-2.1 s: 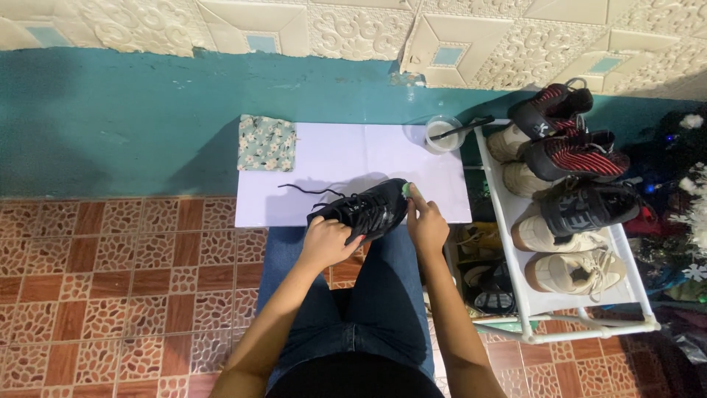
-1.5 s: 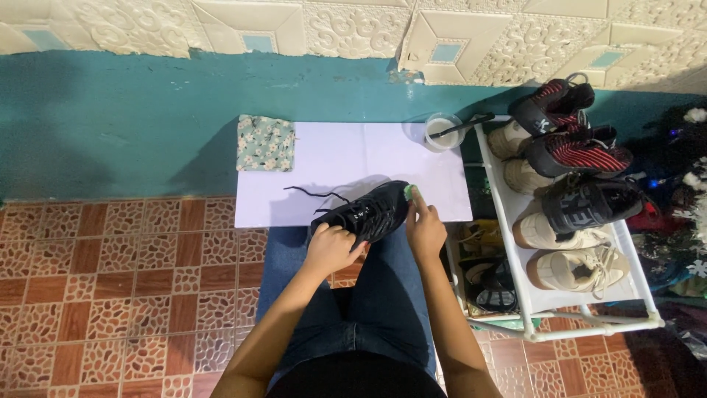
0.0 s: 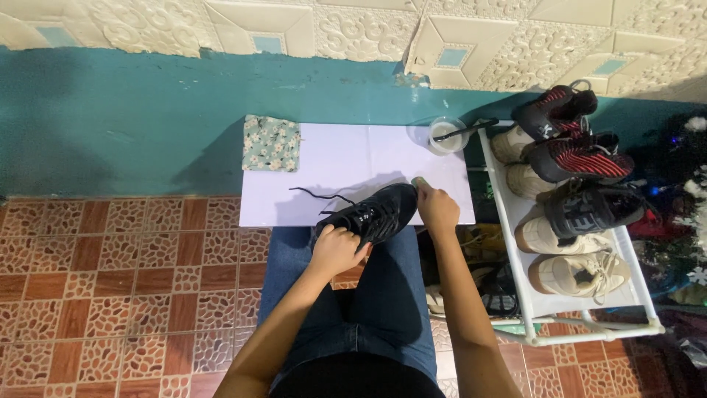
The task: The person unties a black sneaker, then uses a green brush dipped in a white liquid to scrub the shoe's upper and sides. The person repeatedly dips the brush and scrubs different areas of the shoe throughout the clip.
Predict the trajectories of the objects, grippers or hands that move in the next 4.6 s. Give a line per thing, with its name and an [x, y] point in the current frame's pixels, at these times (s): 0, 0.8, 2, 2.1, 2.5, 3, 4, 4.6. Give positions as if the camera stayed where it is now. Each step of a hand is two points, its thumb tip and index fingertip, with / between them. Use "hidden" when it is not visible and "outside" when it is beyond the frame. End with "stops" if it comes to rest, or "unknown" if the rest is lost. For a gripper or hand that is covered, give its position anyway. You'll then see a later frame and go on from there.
black lace-up sneaker: [370, 217] [367, 217] [365, 212] [363, 210] [358, 190] [359, 191] [358, 172] [361, 173]
green scrub brush: [419, 185] [382, 200] [397, 213] [399, 205] [383, 183] [406, 173] [368, 185] [376, 179]
left hand: [368, 246]/[354, 247] [367, 246]/[353, 248] [364, 240]/[348, 242] [361, 231]/[345, 236] [353, 193]/[335, 200] [347, 206]/[303, 171] [342, 168]/[320, 172] [341, 173]/[329, 170]
right hand: [420, 191]/[418, 185] [387, 212]/[385, 209] [398, 225]/[399, 206] [401, 218]/[399, 199] [384, 197]/[379, 176] [403, 183]/[405, 166] [368, 199]/[362, 177] [375, 194]/[372, 173]

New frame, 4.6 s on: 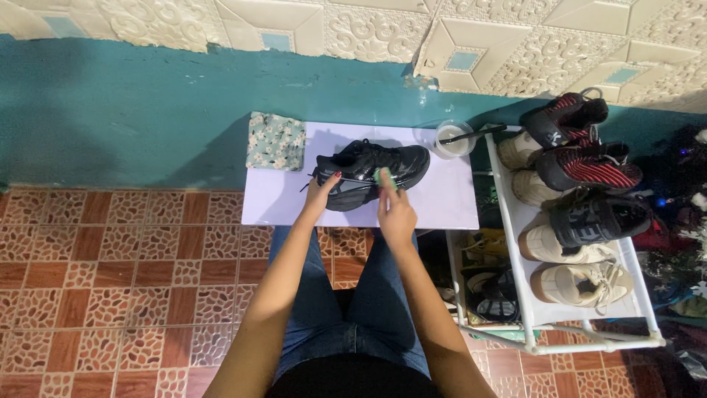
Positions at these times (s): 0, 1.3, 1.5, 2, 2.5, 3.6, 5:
black lace-up sneaker: [369, 172] [375, 178] [376, 177] [376, 177] [379, 184] [373, 172] [375, 175]
green scrub brush: [384, 179] [405, 164] [381, 175] [394, 162] [394, 165] [387, 187] [361, 207]
left hand: [349, 172]/[336, 168] [352, 180]/[342, 174] [352, 178]/[341, 173] [353, 182]/[343, 174] [356, 193]/[350, 183] [346, 178]/[341, 176] [347, 182]/[339, 177]
right hand: [382, 194]/[380, 172] [406, 180]/[403, 161] [379, 190]/[373, 170] [393, 175]/[391, 155] [392, 178]/[390, 158] [385, 201]/[383, 183] [359, 223]/[354, 211]

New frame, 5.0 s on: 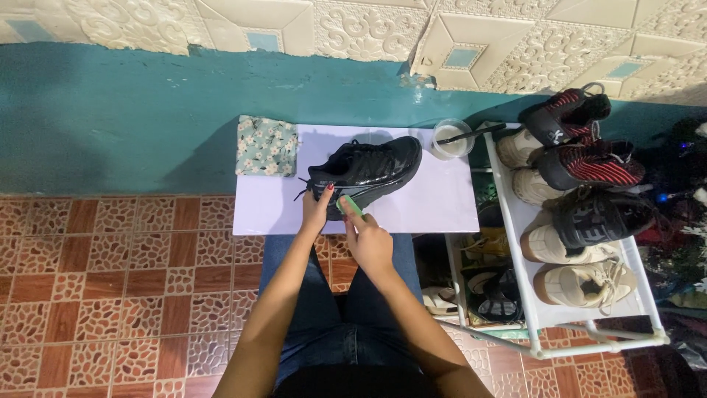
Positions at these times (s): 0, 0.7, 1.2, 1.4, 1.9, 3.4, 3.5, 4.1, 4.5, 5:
black lace-up sneaker: [363, 174] [361, 177] [366, 182] [368, 186] [370, 189] [369, 190] [369, 190] [368, 190] [368, 188] [370, 196]
green scrub brush: [349, 207] [371, 191] [371, 193] [413, 179] [408, 185] [417, 186] [408, 195] [417, 190] [434, 169] [436, 173]
left hand: [335, 181]/[328, 176] [334, 176]/[323, 176] [336, 182]/[326, 175] [337, 184]/[328, 175] [338, 191]/[332, 179] [337, 188]/[331, 179] [337, 187]/[332, 178] [335, 185]/[329, 177] [336, 187]/[330, 177] [335, 200]/[329, 189]
right hand: [347, 223]/[342, 211] [369, 205]/[364, 188] [368, 207]/[362, 191] [411, 192]/[413, 170] [406, 198]/[403, 180] [413, 200]/[415, 179] [406, 208]/[405, 188] [417, 201]/[420, 181] [435, 175]/[438, 160] [436, 180]/[439, 165]

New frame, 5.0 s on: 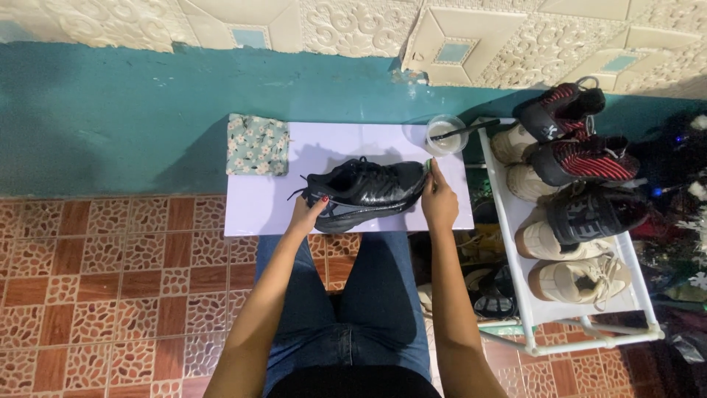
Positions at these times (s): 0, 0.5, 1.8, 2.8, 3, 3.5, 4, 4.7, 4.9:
green scrub brush: [429, 169] [412, 193] [418, 195] [390, 203] [414, 191] [418, 192] [394, 192] [370, 195] [371, 201]
left hand: [329, 197]/[323, 187] [335, 201]/[333, 194] [336, 201]/[335, 197] [336, 202]/[334, 196] [339, 200]/[337, 194] [338, 204]/[337, 197] stops
right hand: [429, 176]/[432, 161] [410, 207]/[411, 186] [415, 209]/[414, 190] [384, 217]/[381, 196] [407, 206]/[408, 184] [414, 209]/[412, 186] [392, 207]/[392, 184] [367, 209]/[364, 186] [370, 216]/[365, 197]

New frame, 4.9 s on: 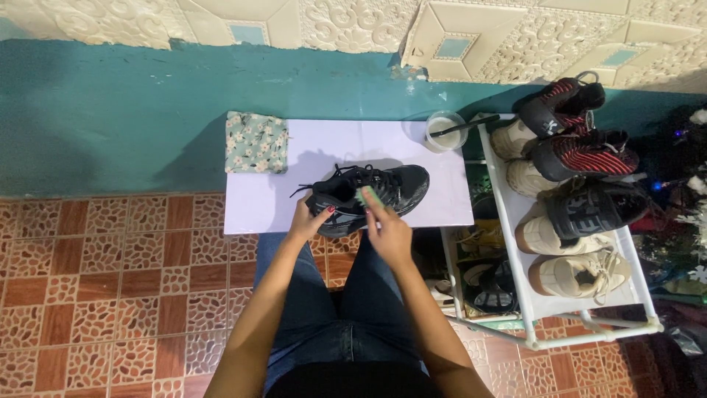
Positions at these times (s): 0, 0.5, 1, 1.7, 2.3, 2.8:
black lace-up sneaker: [366, 197] [359, 191] [349, 183] [346, 176] [345, 180] [347, 182]
green scrub brush: [368, 198] [396, 207] [366, 218] [378, 206] [390, 203] [376, 208]
left hand: [337, 204]/[333, 193] [320, 189]/[303, 172] [356, 187]/[295, 170] [344, 168]/[295, 140] [341, 170]/[296, 145] [340, 172]/[298, 146]
right hand: [367, 213]/[361, 194] [391, 223]/[391, 198] [364, 234]/[357, 213] [376, 220]/[372, 205] [384, 217]/[386, 214] [372, 223]/[369, 204]

